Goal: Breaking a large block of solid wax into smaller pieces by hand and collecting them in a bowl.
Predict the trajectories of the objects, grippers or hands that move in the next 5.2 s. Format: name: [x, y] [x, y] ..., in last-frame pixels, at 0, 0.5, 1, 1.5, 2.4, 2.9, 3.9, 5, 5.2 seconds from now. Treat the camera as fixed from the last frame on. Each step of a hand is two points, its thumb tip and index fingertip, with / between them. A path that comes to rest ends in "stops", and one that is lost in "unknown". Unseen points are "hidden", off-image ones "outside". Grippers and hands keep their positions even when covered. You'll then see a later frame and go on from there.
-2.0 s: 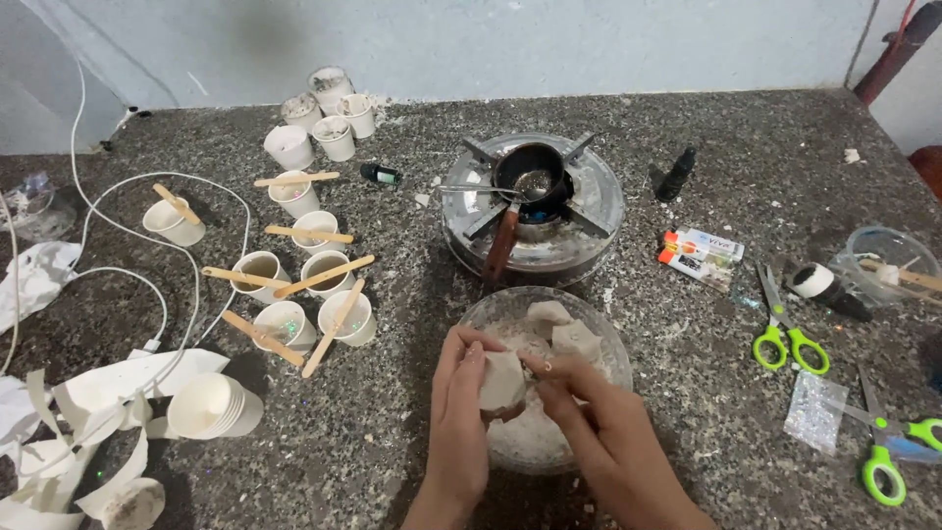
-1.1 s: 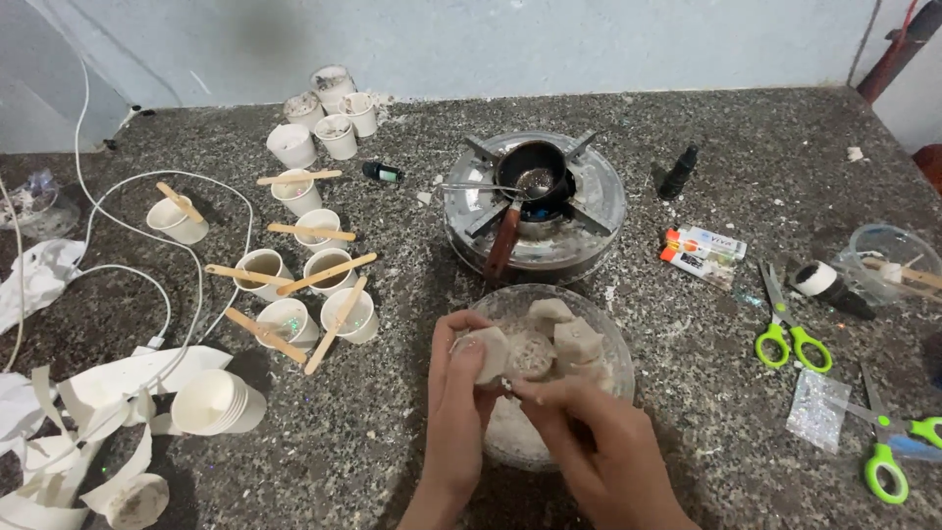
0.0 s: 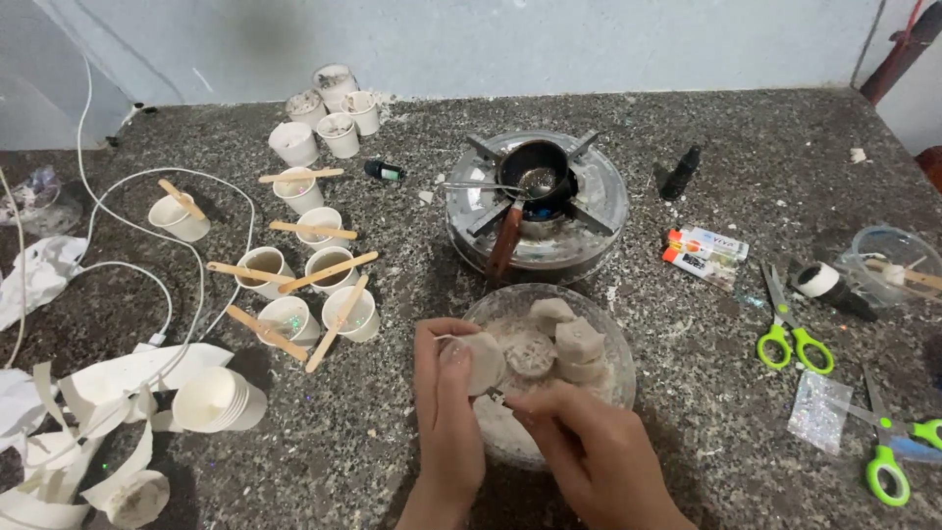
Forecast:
off-white wax block: [478, 364] [483, 370] [486, 371] [493, 375] [489, 366] [502, 378] [492, 354] [489, 381] [489, 383]
small metal blade: [496, 396] [493, 403] [495, 402] [526, 378] [509, 384] [547, 350] [525, 366] [505, 393] [501, 400]
left hand: [458, 349]/[477, 341] [463, 356]/[481, 349] [461, 354]/[483, 349] [463, 353]/[494, 351] [478, 351]/[489, 345] [492, 350]/[508, 357] [468, 326]/[497, 332] [483, 345]/[510, 358] [482, 338]/[507, 359]
right hand: [528, 415]/[511, 410] [524, 423]/[510, 412] [525, 422]/[511, 414] [546, 400]/[529, 394] [533, 401]/[517, 392] [566, 378]/[555, 368] [547, 383]/[532, 373] [524, 404]/[503, 366] [517, 414]/[495, 362]

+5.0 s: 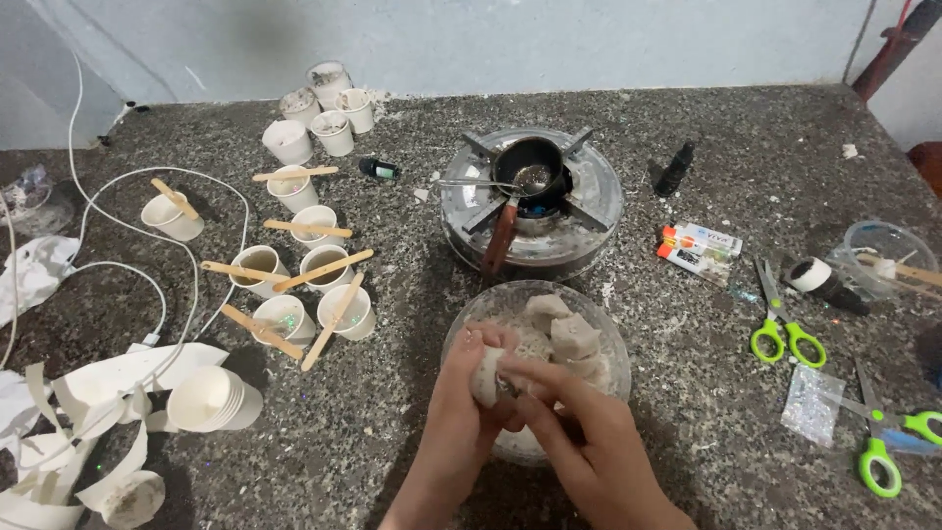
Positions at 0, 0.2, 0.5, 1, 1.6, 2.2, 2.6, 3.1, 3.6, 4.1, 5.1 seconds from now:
off-white wax block: [487, 377] [487, 379] [490, 381] [488, 381] [491, 382] [494, 380] [497, 355] [510, 315] [497, 361] [500, 369] [506, 378]
small metal blade: [503, 389] [499, 396] [501, 385] [501, 398] [502, 399] [508, 390] [535, 364] [538, 337] [508, 372] [505, 390] [523, 371]
left hand: [481, 341]/[508, 354] [480, 334]/[504, 355] [490, 343]/[508, 361] [479, 336]/[512, 356] [483, 339]/[512, 359] [490, 343]/[514, 365] [481, 332]/[490, 325] [489, 277]/[515, 293] [475, 313]/[499, 341] [480, 316]/[504, 355] [491, 327]/[512, 361]
right hand: [522, 400]/[501, 362] [515, 410]/[493, 358] [521, 401]/[497, 372] [518, 410]/[492, 367] [522, 410]/[496, 364] [523, 399]/[493, 369] [543, 376]/[515, 345] [552, 348]/[524, 320] [535, 387]/[520, 386] [534, 401]/[514, 392] [542, 387]/[530, 385]

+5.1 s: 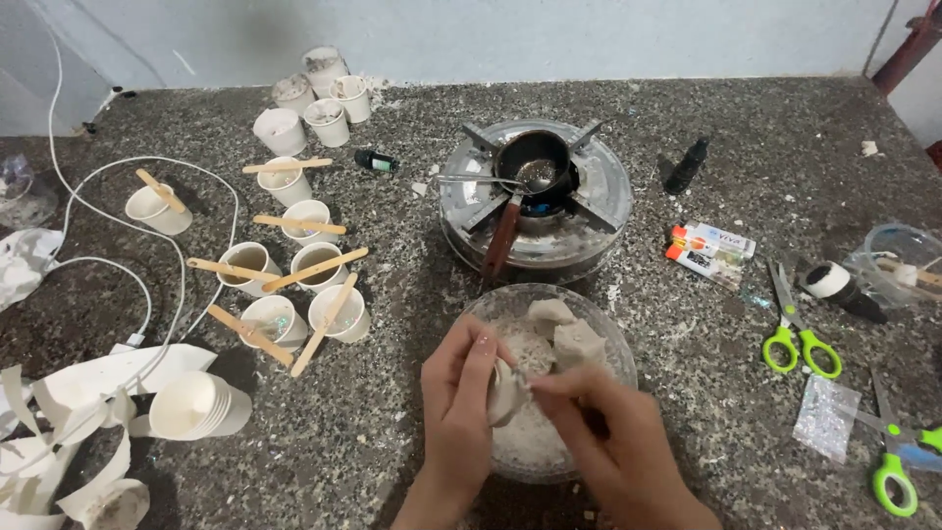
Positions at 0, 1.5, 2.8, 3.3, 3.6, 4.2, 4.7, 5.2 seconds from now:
off-white wax block: [503, 392] [495, 384] [493, 384] [502, 394] [502, 393] [495, 387] [514, 410] [497, 388]
small metal blade: [523, 383] [500, 415] [499, 417] [513, 403] [511, 404] [497, 419] [549, 360] [503, 419]
left hand: [489, 336]/[511, 373] [472, 328]/[488, 371] [468, 329]/[496, 373] [484, 335]/[507, 380] [482, 335]/[507, 376] [471, 331]/[493, 373] [490, 350]/[519, 390] [469, 333]/[497, 375]
right hand: [542, 400]/[529, 397] [526, 425]/[511, 422] [528, 429]/[522, 432] [535, 415]/[524, 410] [537, 419]/[529, 417] [526, 430]/[513, 427] [568, 382]/[562, 380] [528, 431]/[527, 434]

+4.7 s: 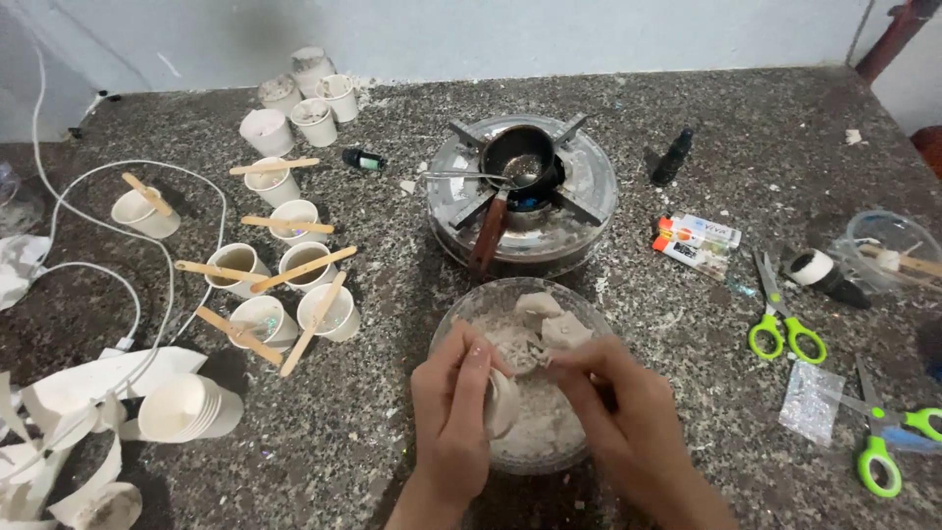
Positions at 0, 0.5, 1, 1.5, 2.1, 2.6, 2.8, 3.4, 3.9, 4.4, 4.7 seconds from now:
off-white wax block: [500, 403] [484, 381] [489, 388] [499, 397] [483, 383] [486, 384] [486, 386] [490, 391] stops
small metal blade: [537, 353] [492, 413] [497, 404] [529, 375] [492, 418] [493, 414] [491, 410] [500, 402] [530, 369] [501, 401] [518, 382]
left hand: [476, 345]/[506, 383] [455, 328]/[484, 369] [466, 330]/[492, 375] [477, 341]/[503, 383] [457, 328]/[481, 370] [460, 329]/[488, 372] [462, 331]/[491, 371] [471, 334]/[494, 378] stops
right hand: [556, 375]/[550, 373] [517, 424]/[516, 427] [520, 413]/[517, 417] [547, 389]/[546, 395] [515, 429]/[513, 427] [515, 424]/[516, 427] [516, 423]/[513, 424] [524, 411]/[518, 410] [551, 385]/[550, 394] [525, 413]/[520, 410] [541, 394]/[535, 393]

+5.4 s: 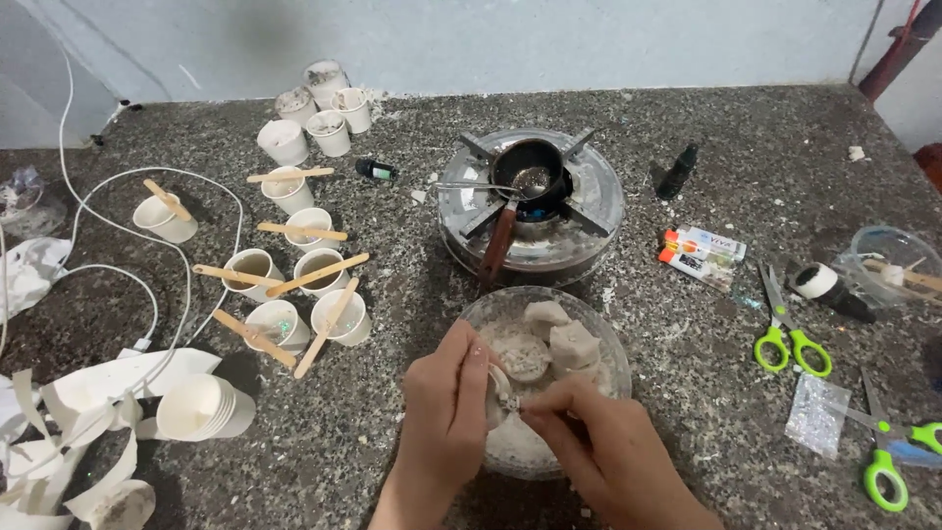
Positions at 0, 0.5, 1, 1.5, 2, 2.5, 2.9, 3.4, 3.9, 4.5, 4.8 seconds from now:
small metal blade: [509, 403] [546, 376] [510, 403] [508, 408] [501, 431] [507, 409] [518, 392] [499, 422] [509, 405] [510, 403] [502, 423]
left hand: [479, 344]/[486, 386] [487, 349]/[499, 388] [482, 347]/[493, 386] [481, 348]/[487, 388] [465, 340]/[492, 377] [477, 346]/[501, 377] [481, 342]/[492, 386] [470, 340]/[490, 383] [484, 346]/[508, 384] [480, 343]/[509, 382] [470, 339]/[498, 380]
right hand: [533, 416]/[527, 415] [563, 387]/[563, 391] [534, 415]/[528, 414] [530, 416]/[527, 423] [524, 438]/[521, 441] [532, 417]/[526, 418] [539, 408]/[532, 402] [522, 426]/[522, 435] [533, 416]/[530, 415] [534, 415]/[534, 419] [524, 428]/[528, 439]

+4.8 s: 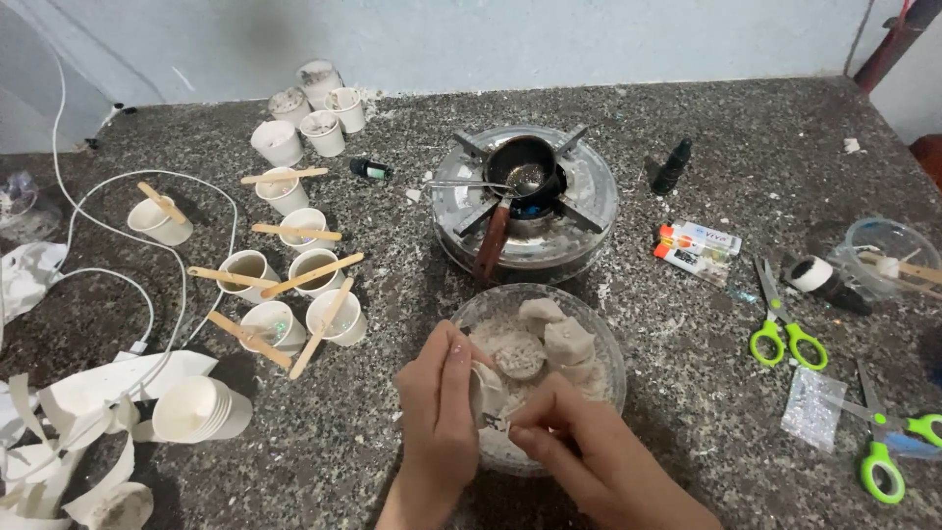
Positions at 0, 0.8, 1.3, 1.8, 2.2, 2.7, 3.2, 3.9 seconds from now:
off-white wax block: [486, 392] [495, 375] [470, 327] [499, 341] [484, 368] [494, 394] [488, 388] [487, 385]
small metal blade: [496, 423] [524, 386] [548, 355] [543, 369] [518, 403] [515, 413] [510, 413] [507, 410]
left hand: [462, 338]/[490, 380] [486, 331]/[488, 357] [488, 327]/[477, 304] [489, 333]/[508, 314] [459, 324]/[489, 345] [468, 342]/[491, 357] [463, 336]/[488, 352] [465, 334]/[484, 350]
right hand: [518, 427]/[523, 438] [540, 394]/[539, 405] [562, 365]/[546, 364] [559, 379]/[549, 378] [532, 411]/[519, 359] [524, 422]/[509, 384] [520, 428]/[503, 383] [520, 419]/[496, 378]

